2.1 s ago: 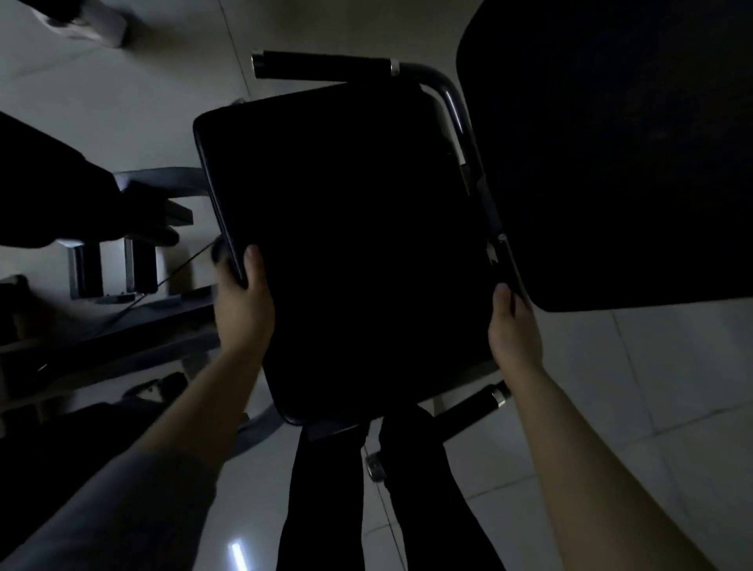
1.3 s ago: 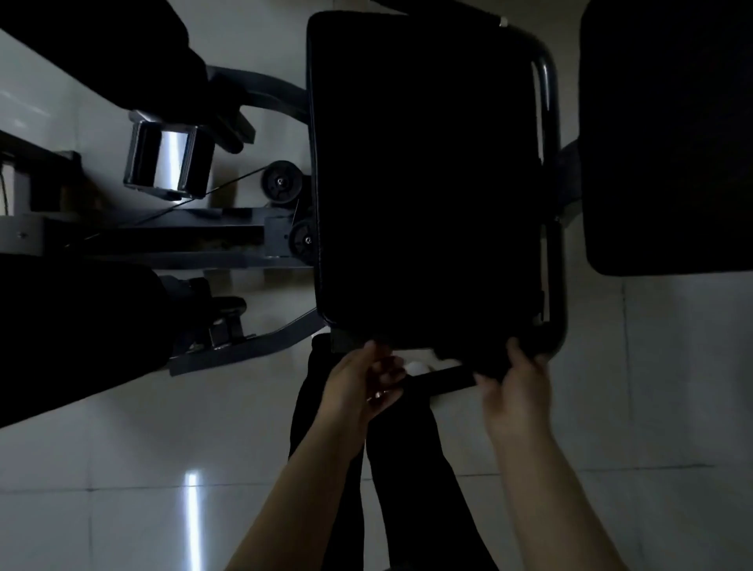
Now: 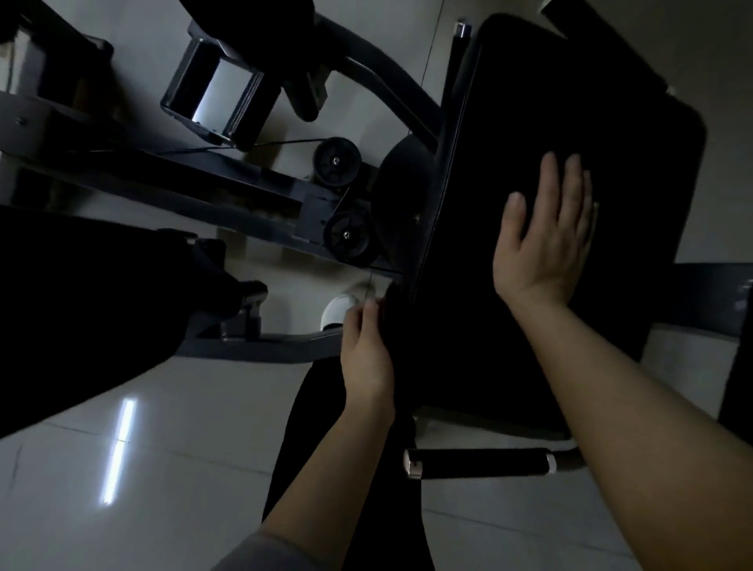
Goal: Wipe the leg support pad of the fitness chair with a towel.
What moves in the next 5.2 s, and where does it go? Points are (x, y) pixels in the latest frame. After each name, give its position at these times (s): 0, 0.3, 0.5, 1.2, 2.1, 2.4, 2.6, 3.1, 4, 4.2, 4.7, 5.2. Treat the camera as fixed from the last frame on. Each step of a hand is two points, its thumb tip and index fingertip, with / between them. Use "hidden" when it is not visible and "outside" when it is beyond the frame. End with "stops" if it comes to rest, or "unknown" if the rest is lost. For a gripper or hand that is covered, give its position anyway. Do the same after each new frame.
dark maroon towel: (394, 316) (421, 180) (449, 77) (518, 3) (545, 117) (621, 141) (705, 113) (670, 209) (637, 318) (482, 309) (585, 390) (634, 409)
left hand: (374, 295)/(388, 292) (421, 164)/(431, 173) (455, 57)/(453, 74) outside (530, 83)/(530, 70) (459, 90)/(443, 116) (457, 89)/(444, 115) (421, 139)/(440, 165) (442, 194)/(437, 243) (430, 208)/(465, 260) (421, 272)/(437, 317) (406, 314)/(427, 330)
right hand: (519, 189)/(553, 151) (525, 189)/(558, 156) (523, 192)/(555, 160) (525, 191)/(554, 164) (566, 169)/(581, 138) (571, 144)/(578, 103) (670, 91)/(676, 96) (620, 213)/(647, 176) (590, 298)/(599, 288) (436, 306)/(448, 274) (564, 366)/(577, 364) (608, 391)/(623, 380)

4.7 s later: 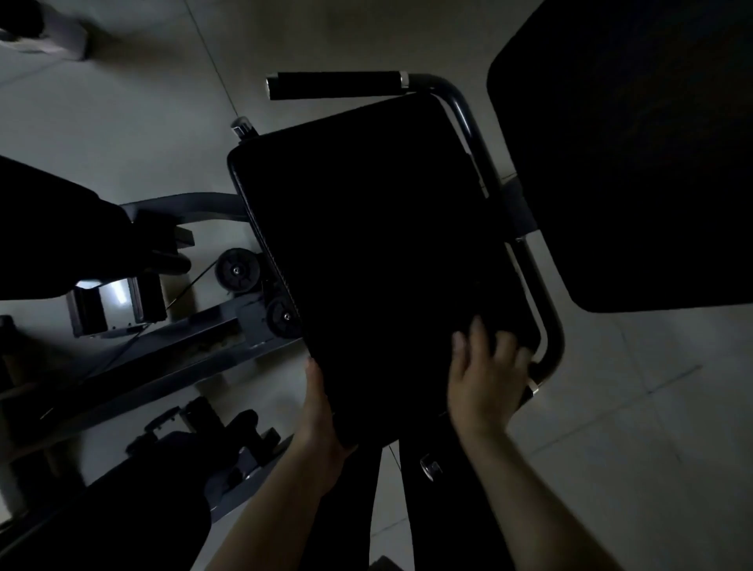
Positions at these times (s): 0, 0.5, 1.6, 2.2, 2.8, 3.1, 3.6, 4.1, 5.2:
dark maroon towel: (488, 336) (533, 319) (521, 411) (545, 282) (543, 378) (515, 417) (371, 97) (295, 73) hidden
left hand: (314, 353)/(357, 365) (328, 387)/(352, 383) (454, 404)/(437, 336) (446, 392)/(433, 332) (444, 400)/(431, 334) (458, 397)/(433, 338) (313, 119)/(287, 98) (324, 146)/(299, 125) (321, 144)/(301, 139)
right hand: (461, 332)/(475, 317) (507, 321)/(516, 301) (532, 403)/(536, 397) (540, 274)/(541, 255) (549, 378)/(553, 373) (529, 387)/(527, 377) (371, 120)/(371, 70) (318, 75)/(300, 53) unknown

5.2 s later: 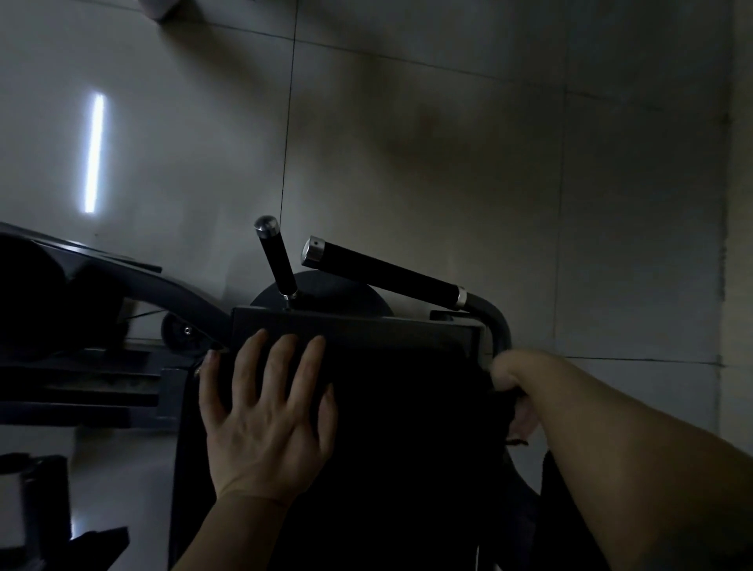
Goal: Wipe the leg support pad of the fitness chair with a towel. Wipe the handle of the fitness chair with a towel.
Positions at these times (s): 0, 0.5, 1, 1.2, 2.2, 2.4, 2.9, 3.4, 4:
dark maroon towel: hidden (442, 241) outside outside outside outside outside outside outside
left hand: (324, 389)/(309, 344) (328, 388)/(308, 343) (100, 564)/(168, 505) outside unknown

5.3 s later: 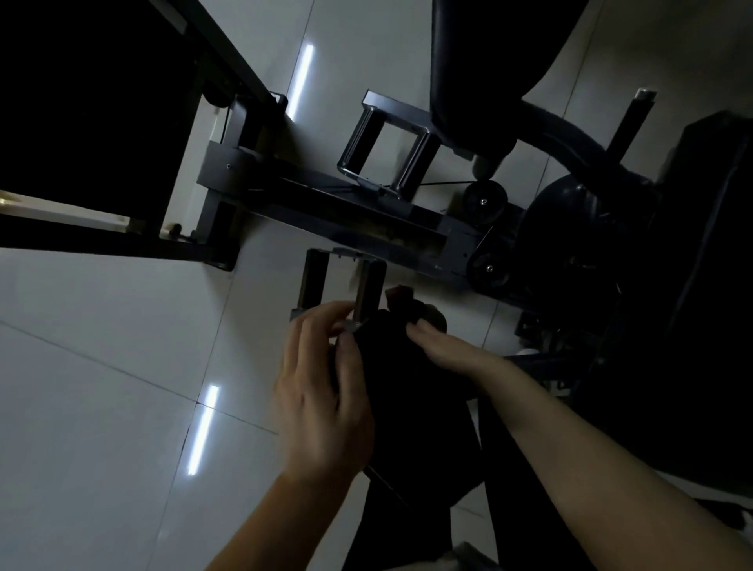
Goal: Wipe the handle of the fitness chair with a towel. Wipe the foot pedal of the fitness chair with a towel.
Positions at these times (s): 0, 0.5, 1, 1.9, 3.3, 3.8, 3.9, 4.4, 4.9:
dark maroon towel: (412, 318) (382, 298) (420, 328) outside hidden hidden hidden (509, 95) outside
left hand: (346, 333)/(360, 304) (344, 330)/(356, 276) (360, 298)/(382, 258) outside unknown
right hand: (410, 332)/(404, 325) (388, 303)/(375, 297) (418, 323)/(418, 328) outside unknown

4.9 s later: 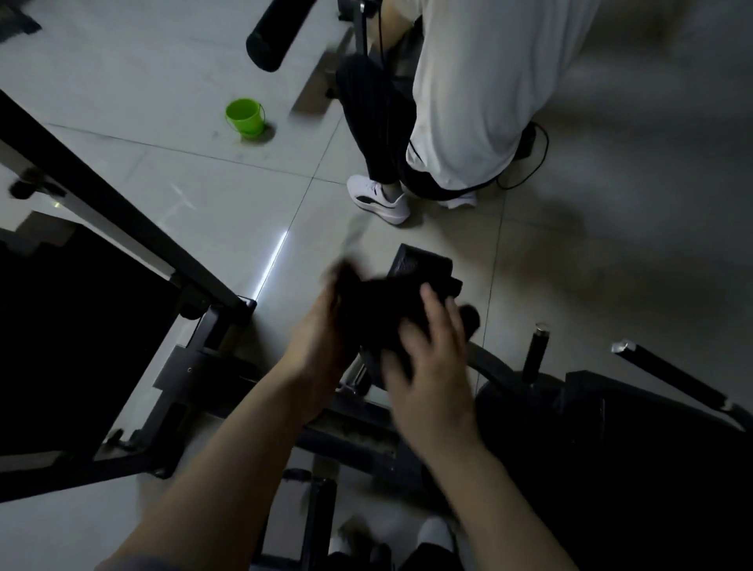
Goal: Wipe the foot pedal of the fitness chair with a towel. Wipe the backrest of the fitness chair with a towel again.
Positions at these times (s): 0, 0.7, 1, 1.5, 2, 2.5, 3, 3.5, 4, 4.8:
dark maroon towel: (394, 312) (444, 309) (444, 342) (427, 347) (465, 303) (438, 419) outside hidden hidden hidden
left hand: (339, 276)/(385, 288) (448, 279)/(429, 240) (442, 278)/(431, 251) (437, 279)/(429, 253) (452, 285)/(433, 251) (453, 291)/(431, 249) outside/(622, 534) unknown
right hand: (395, 341)/(395, 320) (437, 329)/(434, 310) (430, 339)/(424, 329) (433, 338)/(426, 335) (444, 321)/(451, 292) (452, 376)/(433, 361) (698, 554)/outside unknown

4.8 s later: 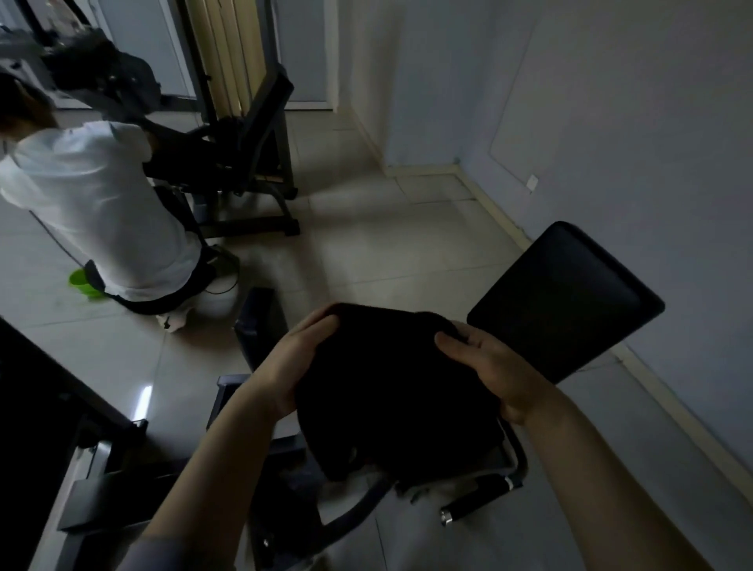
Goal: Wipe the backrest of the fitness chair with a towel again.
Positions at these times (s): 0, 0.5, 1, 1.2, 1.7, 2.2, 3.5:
dark maroon towel: (394, 389) (493, 366) (607, 304) (604, 303) (649, 305) (598, 277) (513, 288)
left hand: (343, 320)/(365, 319) (466, 377)/(476, 362) (618, 295)/(615, 310) (637, 307)/(606, 297) (657, 317)/(652, 294) (608, 243)/(602, 245) (508, 267)/(510, 275)
right hand: (432, 339)/(408, 334) (526, 302)/(514, 304) (595, 264)/(583, 236) (655, 242)/(638, 243) (679, 271)/(663, 274) (677, 265)/(672, 261) (591, 240)/(597, 234)

